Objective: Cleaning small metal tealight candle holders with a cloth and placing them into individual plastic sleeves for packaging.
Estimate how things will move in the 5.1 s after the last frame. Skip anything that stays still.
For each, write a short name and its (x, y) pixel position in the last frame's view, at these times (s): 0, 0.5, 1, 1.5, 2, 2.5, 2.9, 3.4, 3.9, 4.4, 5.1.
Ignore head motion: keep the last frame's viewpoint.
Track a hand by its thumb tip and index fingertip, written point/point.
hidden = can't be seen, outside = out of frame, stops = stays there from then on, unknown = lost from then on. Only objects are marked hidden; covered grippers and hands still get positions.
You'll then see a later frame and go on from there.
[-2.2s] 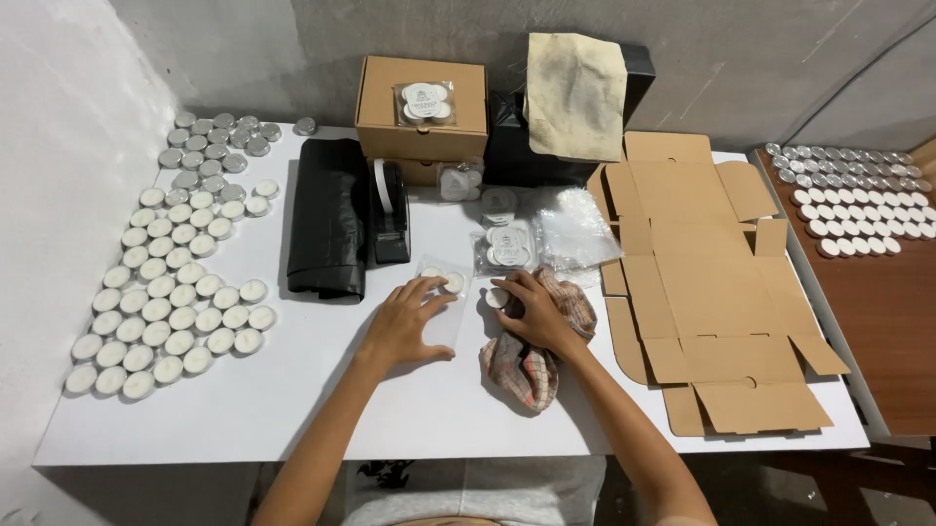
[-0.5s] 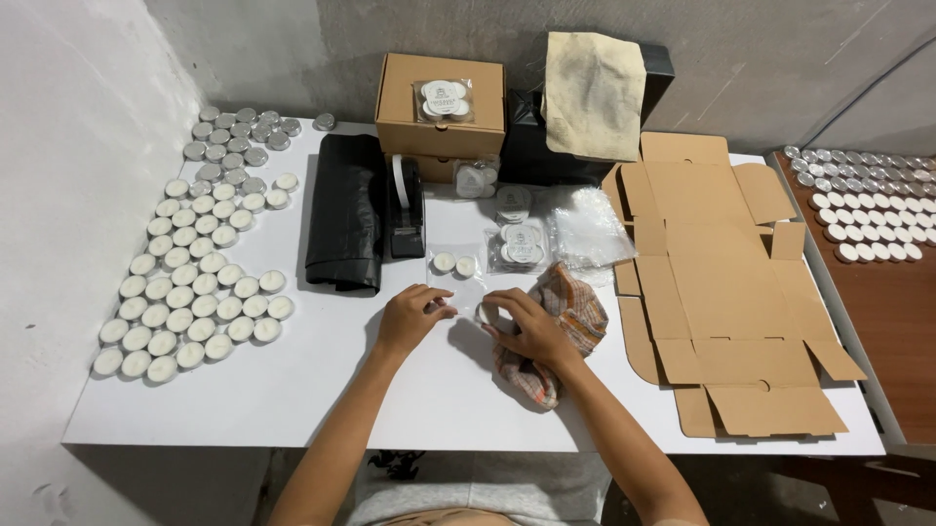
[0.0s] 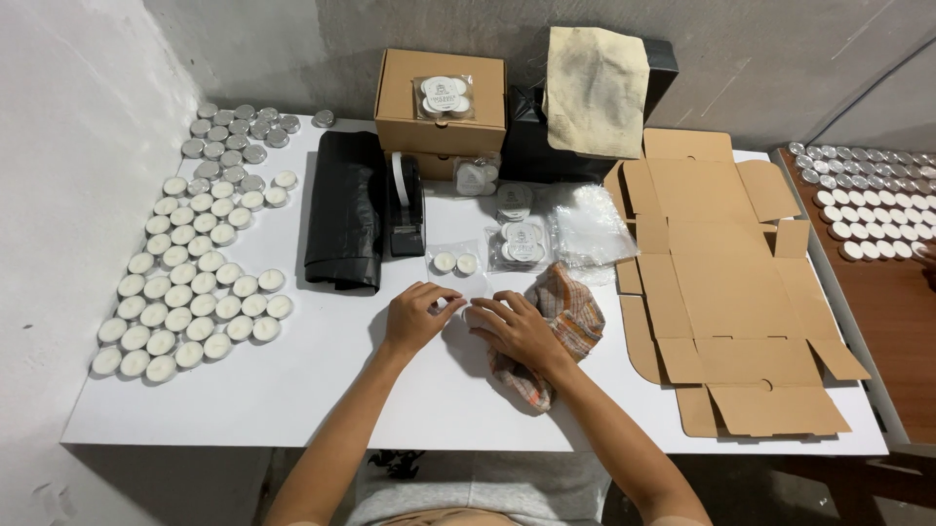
white tealight candle: (475, 316) (470, 314) (471, 301) (468, 286) (469, 274) (464, 273) (463, 275) (470, 277) stops
left hand: (463, 300)/(457, 297) (463, 296)/(461, 295) (449, 306)/(446, 303) (450, 304)/(448, 301) (452, 307)/(452, 305) (441, 306)/(455, 286) (445, 299)/(451, 298) (447, 303)/(452, 300) (451, 302)/(457, 290) (453, 302)/(459, 297) (435, 293)/(450, 284)
right hand: (474, 325)/(469, 309) (471, 324)/(473, 306) (476, 313)/(474, 296) (473, 320)/(469, 294) (463, 328)/(471, 295) (466, 327)/(476, 301) (459, 329)/(461, 293) (463, 324)/(469, 284) (472, 320)/(475, 303) (473, 323)/(477, 294) (482, 320)/(484, 283)

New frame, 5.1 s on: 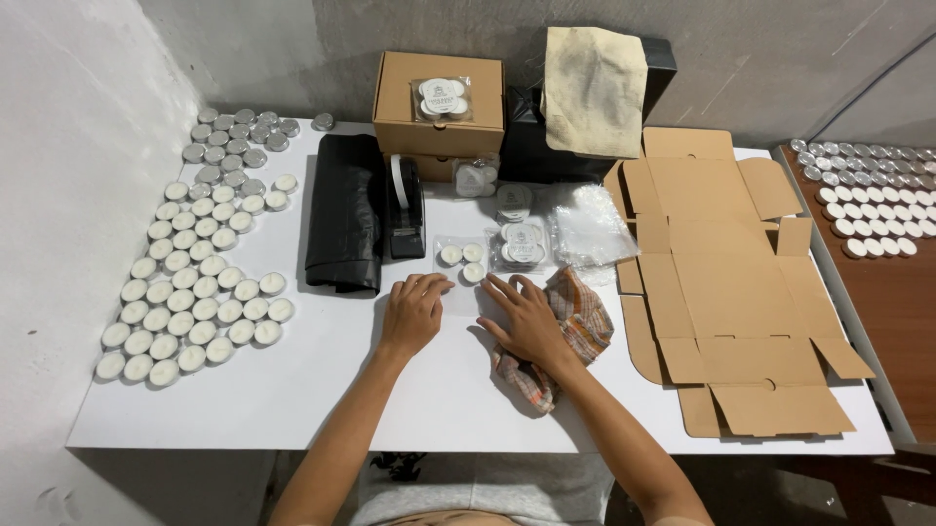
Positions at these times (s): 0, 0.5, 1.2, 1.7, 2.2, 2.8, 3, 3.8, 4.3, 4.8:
white tealight candle: (272, 283) (269, 280) (272, 263) (531, 269) (551, 282) (541, 274) (540, 271) (541, 270) (550, 279) (546, 272)
plaid cloth: (563, 335) (563, 335) (544, 342) stops
left hand: (435, 296)/(450, 287) (276, 292)/(268, 277) (287, 263)/(264, 257) (539, 286)/(536, 262) (553, 290)/(552, 269) (544, 282)/(540, 265) (544, 281)/(539, 263) (542, 278)/(539, 260) (548, 289)/(547, 272) (543, 283)/(544, 267)
right hand: (482, 323)/(484, 285) (481, 320)/(483, 282) (577, 278)/(582, 260) (567, 281)/(562, 272) (563, 278)/(554, 268) (547, 285)/(544, 278) (547, 285)/(544, 280) (547, 288)/(541, 287) (560, 274)/(552, 272) (556, 280)/(546, 279)

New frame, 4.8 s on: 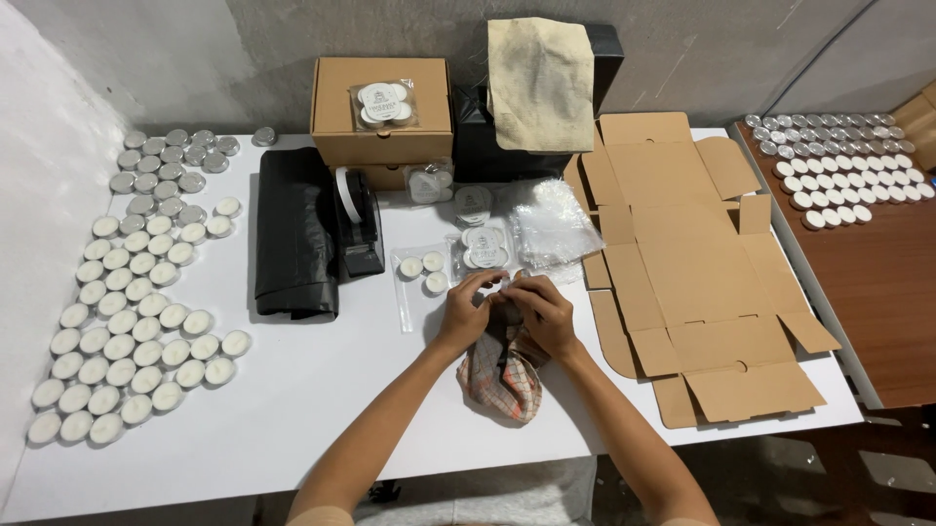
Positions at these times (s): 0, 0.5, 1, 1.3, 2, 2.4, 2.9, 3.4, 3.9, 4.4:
right hand: (515, 287)/(505, 288) (505, 296)/(507, 287) (522, 280)/(514, 278) (512, 288)/(504, 286) (506, 296)/(506, 288) (505, 293)/(504, 291) (520, 280)/(519, 275) (518, 284)/(514, 276) (504, 295)/(501, 292) (507, 290)/(500, 291)

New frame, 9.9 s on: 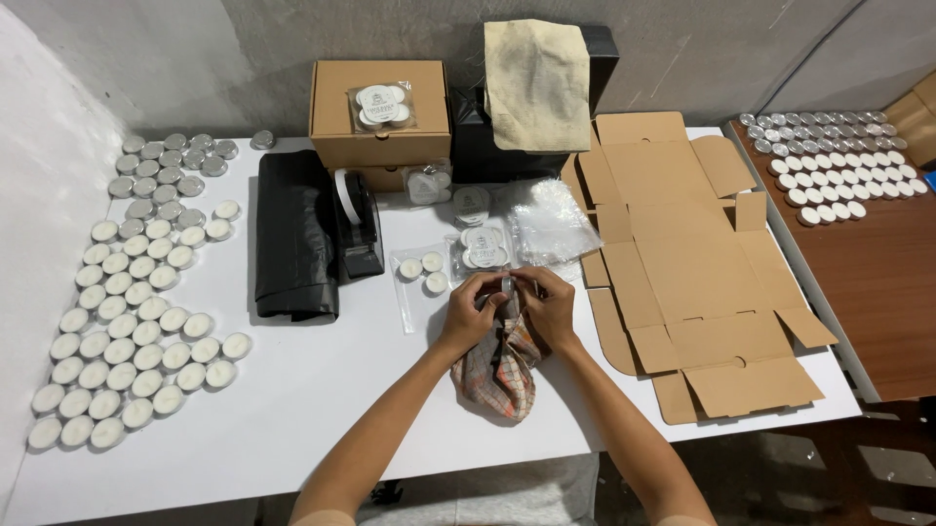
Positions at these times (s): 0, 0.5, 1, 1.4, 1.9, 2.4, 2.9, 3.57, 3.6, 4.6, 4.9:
right hand: (517, 277)/(511, 273) (514, 277)/(508, 272) (506, 294)/(502, 293) (521, 279)/(521, 272) (520, 275)/(515, 273) (503, 296)/(502, 292) (511, 289)/(509, 285) stops

